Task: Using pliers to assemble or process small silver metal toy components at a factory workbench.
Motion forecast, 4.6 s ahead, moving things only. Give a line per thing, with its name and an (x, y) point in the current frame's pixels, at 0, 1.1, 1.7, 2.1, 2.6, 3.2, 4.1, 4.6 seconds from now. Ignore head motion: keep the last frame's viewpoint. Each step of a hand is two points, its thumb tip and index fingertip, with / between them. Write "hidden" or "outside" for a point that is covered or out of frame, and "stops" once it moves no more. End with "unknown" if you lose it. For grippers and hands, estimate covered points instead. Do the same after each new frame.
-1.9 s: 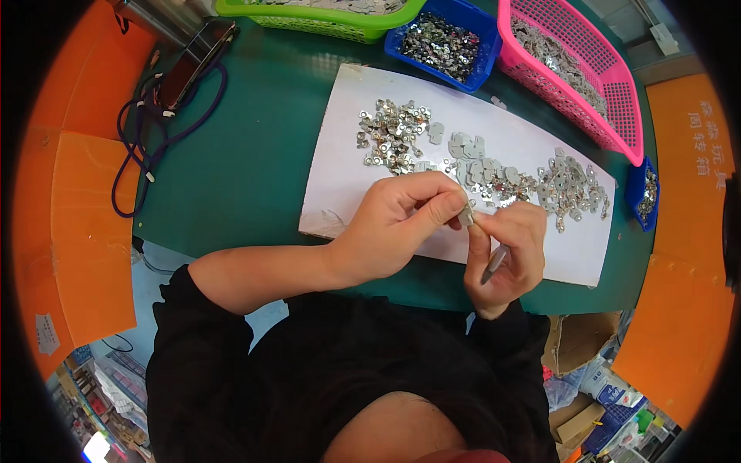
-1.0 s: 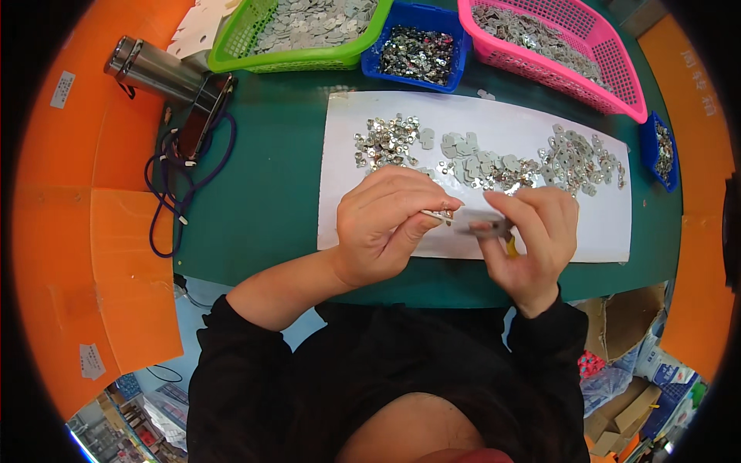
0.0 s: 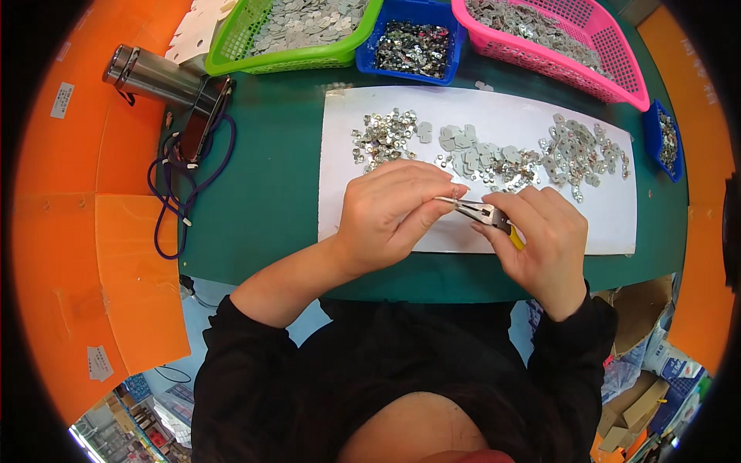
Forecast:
yellow-handled needle-nose pliers: (494, 216) (468, 238) (461, 218) (468, 220) (477, 220) (469, 219) (463, 212) (610, 182)
small gray plate: (448, 200) (433, 186) (433, 182) (435, 187) (439, 192) (433, 189) (432, 183) hidden
left hand: (445, 201)/(453, 189) (431, 191)/(442, 198) (428, 183)/(437, 189) (430, 189)/(427, 203) (440, 195)/(430, 206) (426, 192)/(424, 207) (424, 185)/(429, 202) (390, 121)/(382, 113)
right hand: (489, 224)/(498, 201) (479, 220)/(465, 283) (463, 227)/(474, 244) (465, 229)/(475, 243) (470, 230)/(485, 237) (464, 233)/(486, 240) (462, 223)/(480, 236) (594, 173)/(607, 188)

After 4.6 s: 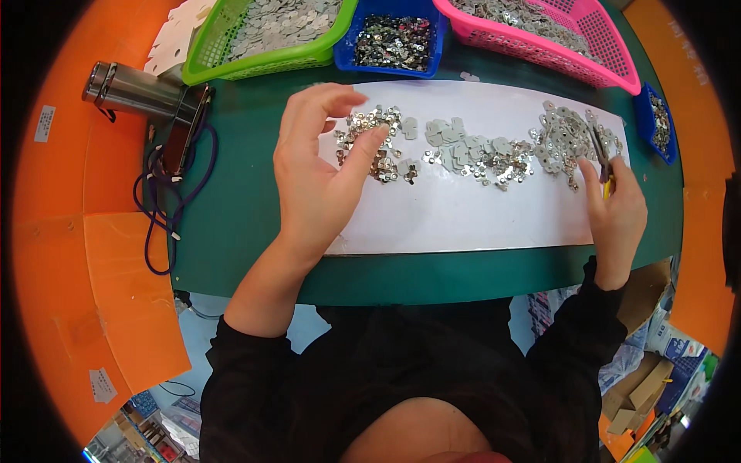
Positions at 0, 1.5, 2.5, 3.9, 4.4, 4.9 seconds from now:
yellow-handled needle-nose pliers: (606, 169) (477, 172) (515, 204) (496, 213) (487, 210) (481, 219)
small gray plate: hidden (411, 149) (450, 201) (439, 210) (435, 199) (423, 203)
left hand: (373, 119)/(363, 112) (401, 150)/(407, 129) (443, 210)/(446, 172) (429, 209)/(437, 190) (418, 199)/(427, 182) (420, 196)/(415, 199)
right hand: (589, 161)/(602, 176) (477, 177)/(485, 165) (469, 195)/(470, 187) (486, 218)/(497, 195) (475, 218)/(485, 191) (475, 228)/(483, 210)

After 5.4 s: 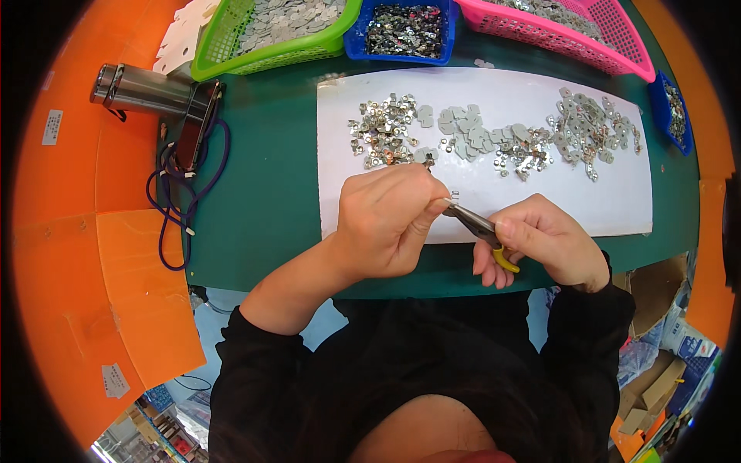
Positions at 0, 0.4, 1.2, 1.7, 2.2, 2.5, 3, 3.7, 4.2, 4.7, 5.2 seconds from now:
yellow-handled needle-nose pliers: (489, 233) (488, 231) (497, 216) (509, 219) (507, 217) (517, 218) (446, 209) (428, 172) (443, 169) (462, 238) (474, 278)
small gray plate: (447, 203) (445, 205) (456, 213) (457, 220) (456, 217) (462, 218) (364, 107) (383, 117) (334, 96) (347, 99) (398, 106)
left hand: (446, 196)/(437, 202) (446, 196)/(434, 201) (449, 190)/(437, 210) (457, 202)/(442, 215) (453, 201)/(439, 219) (455, 202)/(444, 216) (343, 87)/(368, 117) (356, 94)/(386, 126) (304, 84)/(343, 104) (318, 85)/(359, 107) (374, 95)/(406, 117)
right hand: (496, 218)/(484, 272) (490, 216)/(488, 270) (506, 225)/(514, 228) (521, 230)/(536, 224) (511, 229)/(529, 230) (512, 230)/(536, 221) (462, 216)/(445, 180) (443, 183)/(441, 163) (447, 172)/(446, 159) (478, 227)/(451, 209) (478, 250)/(470, 244)

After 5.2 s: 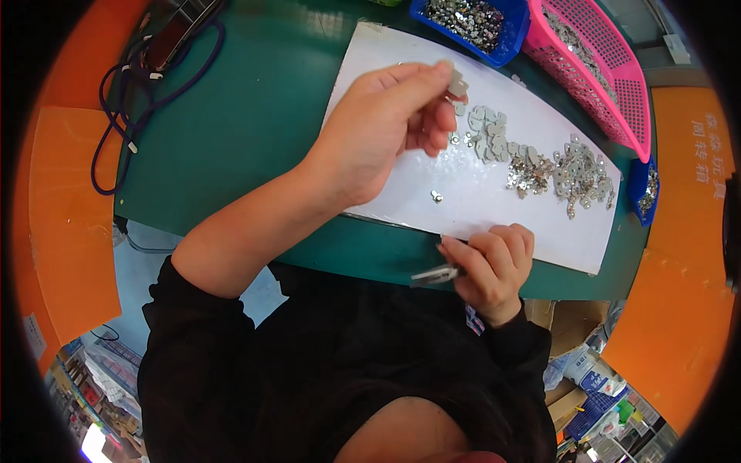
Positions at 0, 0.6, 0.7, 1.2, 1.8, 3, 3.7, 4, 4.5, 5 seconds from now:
yellow-handled needle-nose pliers: (447, 273) (538, 258) (537, 266) (525, 247) (512, 216) (494, 229) (479, 207) (490, 207) stops
small gray plate: (456, 84) (502, 197) (503, 202) (497, 186) (468, 175) (471, 174) (456, 161) (466, 167) (460, 166) (455, 162)
left hand: (440, 62)/(457, 98) (490, 175)/(492, 213) (491, 182)/(494, 221) (489, 187)/(490, 186) (473, 180)/(472, 164) (475, 177)/(473, 180) (454, 161)/(450, 168) (463, 168)/(454, 173) (460, 169)/(448, 173) (456, 168)/(448, 174)
right hand: (454, 246)/(454, 239) (503, 202)/(521, 204) (499, 205)/(520, 207) (479, 200)/(503, 189) (485, 213)/(524, 180) (508, 223)/(470, 260) (475, 220)/(482, 228) (489, 220)/(487, 227) (487, 218)/(488, 223) (481, 218)/(484, 225)

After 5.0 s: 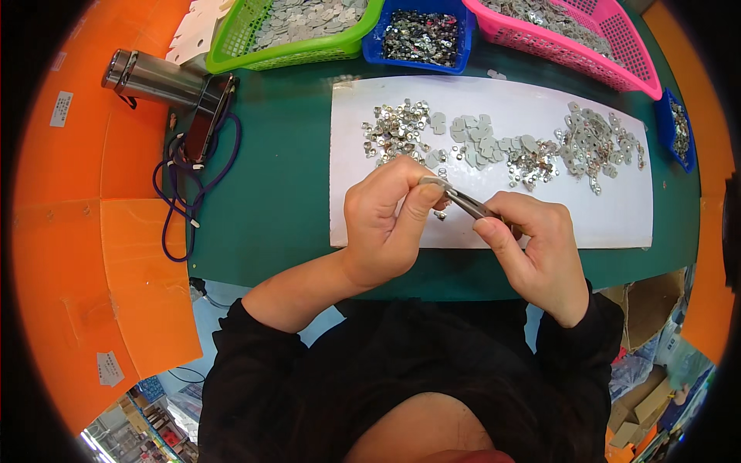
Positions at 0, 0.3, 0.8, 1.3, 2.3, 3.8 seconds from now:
yellow-handled needle-nose pliers: (480, 212) (479, 212) (474, 205) (466, 203) (566, 172) (548, 193)
left hand: (432, 187)/(433, 194) (430, 188)/(433, 194) (430, 176)/(433, 189) (429, 177)/(431, 191) (445, 207)/(441, 191) (481, 177)/(486, 157)
right hand: (476, 225)/(488, 230) (478, 227)/(488, 230) (471, 215)/(485, 223) (466, 213)/(472, 225) (559, 175)/(572, 172) (507, 196)/(511, 189)

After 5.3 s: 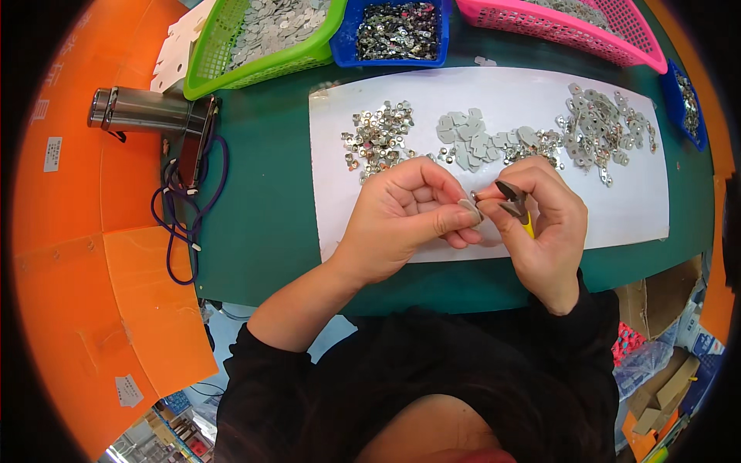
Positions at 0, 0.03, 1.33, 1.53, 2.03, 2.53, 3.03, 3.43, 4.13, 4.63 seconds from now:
yellow-handled needle-nose pliers: (518, 206) (517, 207) (528, 218) (525, 220) (524, 216) (504, 222) (483, 255) (478, 241) (479, 237) (491, 232)
small gray plate: (470, 211) (471, 211) (461, 221) (458, 221) (460, 217) (452, 214) (438, 222) stops
small silver metal clip: (475, 197) (474, 197) (471, 214) (469, 214) (471, 211) hidden hidden hidden hidden hidden
left hand: (462, 213)/(452, 193) (463, 214)/(452, 192) (450, 214)/(464, 195) (444, 211)/(458, 190) (447, 209)/(459, 191) (442, 206)/(452, 202) (428, 208)/(436, 212) (433, 205)/(437, 212) (422, 203)/(426, 217) (425, 194)/(429, 209)
right hand: (490, 204)/(494, 197) (489, 205)/(493, 198) (505, 229)/(517, 203) (510, 232)/(522, 201) (512, 227)/(520, 187) (491, 233)/(504, 206) (492, 251)/(483, 301) (488, 234)/(482, 286) (479, 250)/(489, 261) (484, 249)/(502, 246)

